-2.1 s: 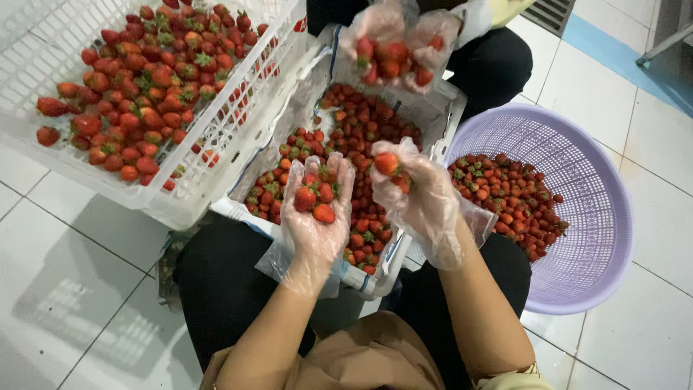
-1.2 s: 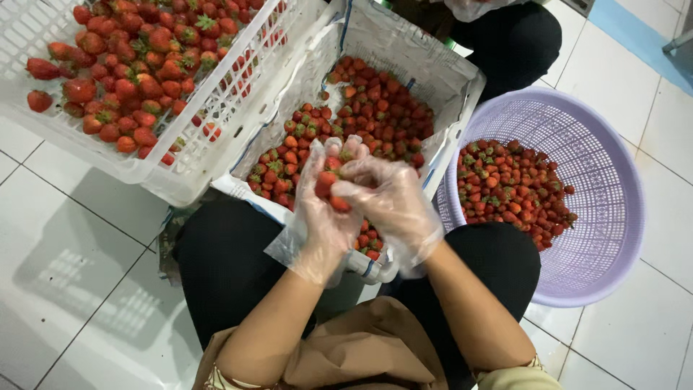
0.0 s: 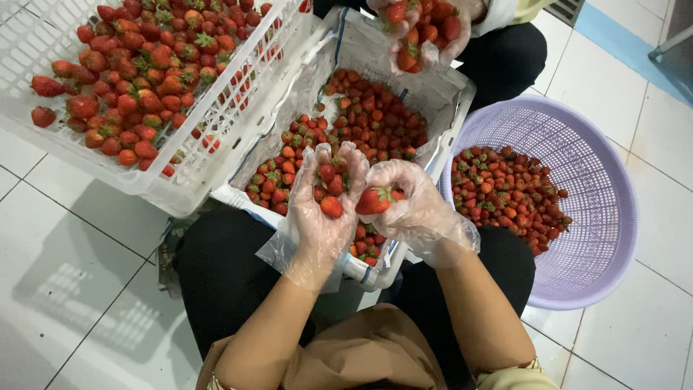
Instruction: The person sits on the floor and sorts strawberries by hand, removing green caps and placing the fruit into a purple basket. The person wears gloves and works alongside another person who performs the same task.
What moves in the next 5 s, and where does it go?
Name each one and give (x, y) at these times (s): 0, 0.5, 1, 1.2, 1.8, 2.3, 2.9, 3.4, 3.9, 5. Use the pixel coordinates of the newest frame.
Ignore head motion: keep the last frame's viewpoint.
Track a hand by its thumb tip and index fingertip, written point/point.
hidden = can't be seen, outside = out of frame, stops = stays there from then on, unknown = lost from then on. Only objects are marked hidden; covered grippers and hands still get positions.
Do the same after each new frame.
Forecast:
handful of strawberries: (330, 186) (330, 187) (329, 188) (328, 189) (327, 188) (324, 184) (323, 184) (336, 185) (349, 191) (330, 194)
few strawberries: (378, 199) (395, 169) (424, 207) (429, 210) (383, 176) (357, 203) (437, 167) hidden hidden hidden
left hand: (305, 157)/(322, 157) (306, 159)/(321, 158) (306, 159)/(322, 156) (306, 161)/(321, 156) (301, 158)/(319, 153) (302, 164)/(313, 158) (297, 164)/(313, 159) (312, 163)/(331, 155) (326, 169)/(351, 158) (319, 165)/(364, 146)
right hand: (382, 214)/(370, 183) (413, 144)/(382, 146) (450, 195)/(425, 187) (467, 190)/(423, 200) (356, 182)/(368, 175) (349, 181)/(353, 175) (456, 135)/(429, 154) (507, 131)/(518, 119) (366, 178)/(362, 164) (350, 203)/(344, 175)

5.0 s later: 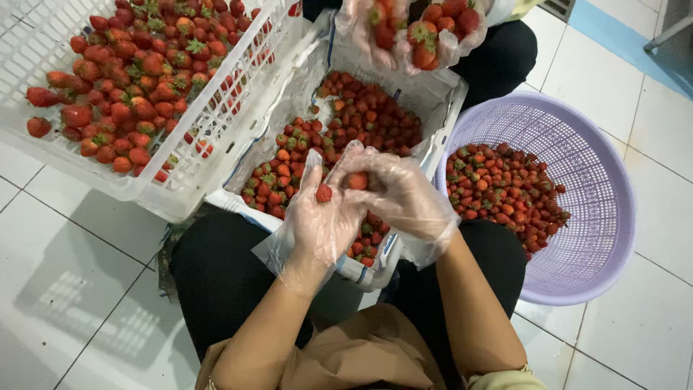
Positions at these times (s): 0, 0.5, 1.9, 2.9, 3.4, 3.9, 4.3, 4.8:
handful of strawberries: (324, 194) (320, 190) (337, 187) (297, 131) hidden hidden hidden hidden
few strawberries: (360, 181) (408, 174) (369, 193) (532, 161) hidden hidden hidden hidden
left hand: (312, 165)/(357, 146) (310, 164)/(350, 149) (307, 165)/(322, 141) (243, 121)/(285, 115) (234, 142)/(263, 119) (256, 156)/(278, 141) stops
right hand: (343, 202)/(336, 175) (426, 152)/(390, 138) (335, 198)/(330, 194) (570, 167)/(529, 155) (393, 135)/(385, 139) (297, 196)/(304, 150) (294, 188)/(304, 159) (289, 192)/(292, 153)

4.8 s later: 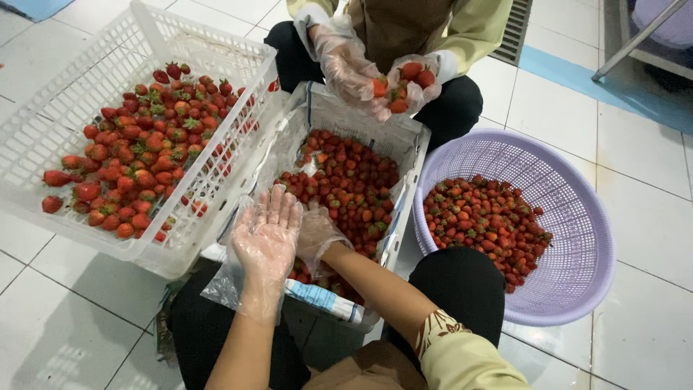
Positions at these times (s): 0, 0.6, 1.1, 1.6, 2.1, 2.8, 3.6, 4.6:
handful of strawberries: hidden hidden hidden hidden (312, 197) (295, 214) (293, 224) (300, 223)
left hand: (246, 208)/(265, 193) (229, 209)/(247, 190) (230, 209)/(246, 190) (233, 209)/(248, 190) (254, 210)/(265, 197) (284, 206)/(294, 189) (279, 202)/(300, 192) (275, 202)/(291, 193)
right hand: (279, 236)/(281, 200) (281, 234)/(288, 201) (282, 241)/(280, 206) (295, 231)/(286, 205) (302, 184)/(307, 175) (290, 237)/(291, 227) (293, 230)/(286, 213) (351, 174)/(354, 153)

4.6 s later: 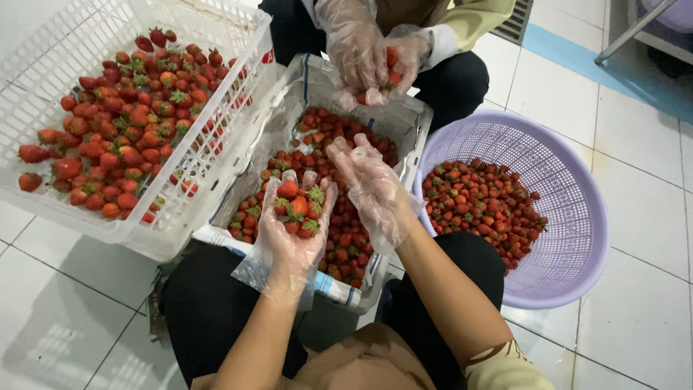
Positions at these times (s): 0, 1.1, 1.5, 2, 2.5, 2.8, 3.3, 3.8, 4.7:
handful of strawberries: (299, 208) (296, 208) (301, 208) (298, 210) (296, 212) (301, 208) (300, 211) (300, 210) (315, 222)
few strawberries: hidden (351, 167) (361, 160) (381, 184) (340, 183) (318, 182) (363, 170) (459, 159) hidden
left hand: (272, 186)/(290, 175) (270, 183)/(286, 179) (275, 180)/(291, 176) (273, 183)/(288, 180) (275, 184)/(293, 177) (277, 184)/(297, 174) (275, 184)/(291, 179) (274, 182)/(291, 180) (298, 185)/(314, 179)
right hand: (355, 157)/(358, 134) (361, 179)/(359, 136) (378, 146)/(366, 138) (383, 157)/(379, 170) (302, 229)/(296, 199) (330, 174)/(321, 188) (386, 140)/(352, 180) (480, 142)/(479, 154) (311, 205)/(301, 182)

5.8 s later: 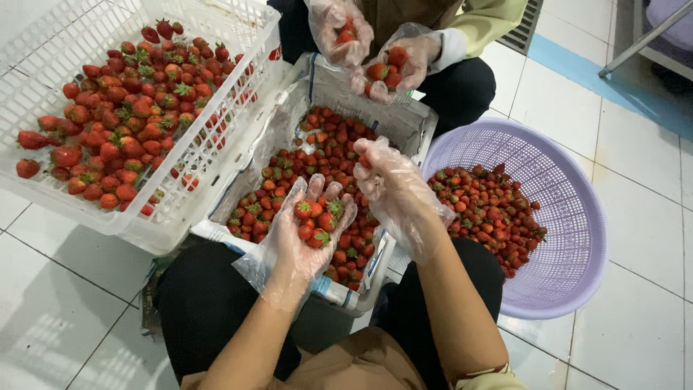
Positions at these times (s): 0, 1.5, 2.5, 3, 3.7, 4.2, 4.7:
handful of strawberries: (316, 220) (298, 215) (303, 211) (298, 213) (304, 215) (302, 216) (307, 218)
few strawberries: hidden hidden (359, 164) (338, 188) (344, 186) (378, 163) (335, 198)
left hand: (300, 192)/(317, 181) (266, 190)/(288, 176) (277, 179)/(301, 167) (271, 179)/(296, 165) (281, 179)/(310, 162) (279, 182)/(316, 163) (280, 184)/(306, 165)
right hand: (370, 145)/(357, 148) (290, 151)/(283, 121) (375, 144)/(352, 159) (321, 206)/(323, 196) (324, 198)/(318, 186) (388, 136)/(360, 143) (314, 213)/(313, 203)

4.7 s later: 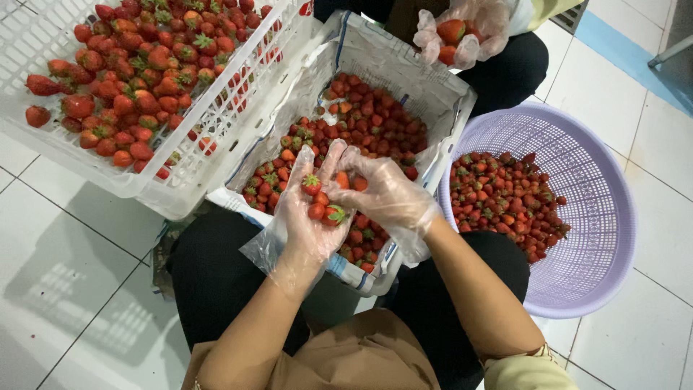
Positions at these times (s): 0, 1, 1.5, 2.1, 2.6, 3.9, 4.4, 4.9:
few strawberries: (356, 182) (359, 171) (393, 159) hidden hidden hidden hidden hidden
red strawberry: hidden hidden hidden hidden hidden (409, 166) (385, 150) (390, 169)
left hand: (298, 162)/(327, 142) (306, 159)/(334, 145) (299, 163)/(340, 145) (301, 172)/(323, 156) (300, 161)/(319, 155) (303, 157)/(337, 137) stops
right hand: (333, 196)/(332, 185) (329, 186)/(334, 174) (400, 116)/(371, 149) (541, 124)/(533, 126) (351, 202)/(346, 177) (426, 140)/(407, 141) (406, 131)/(377, 128) (383, 148)/(372, 144)

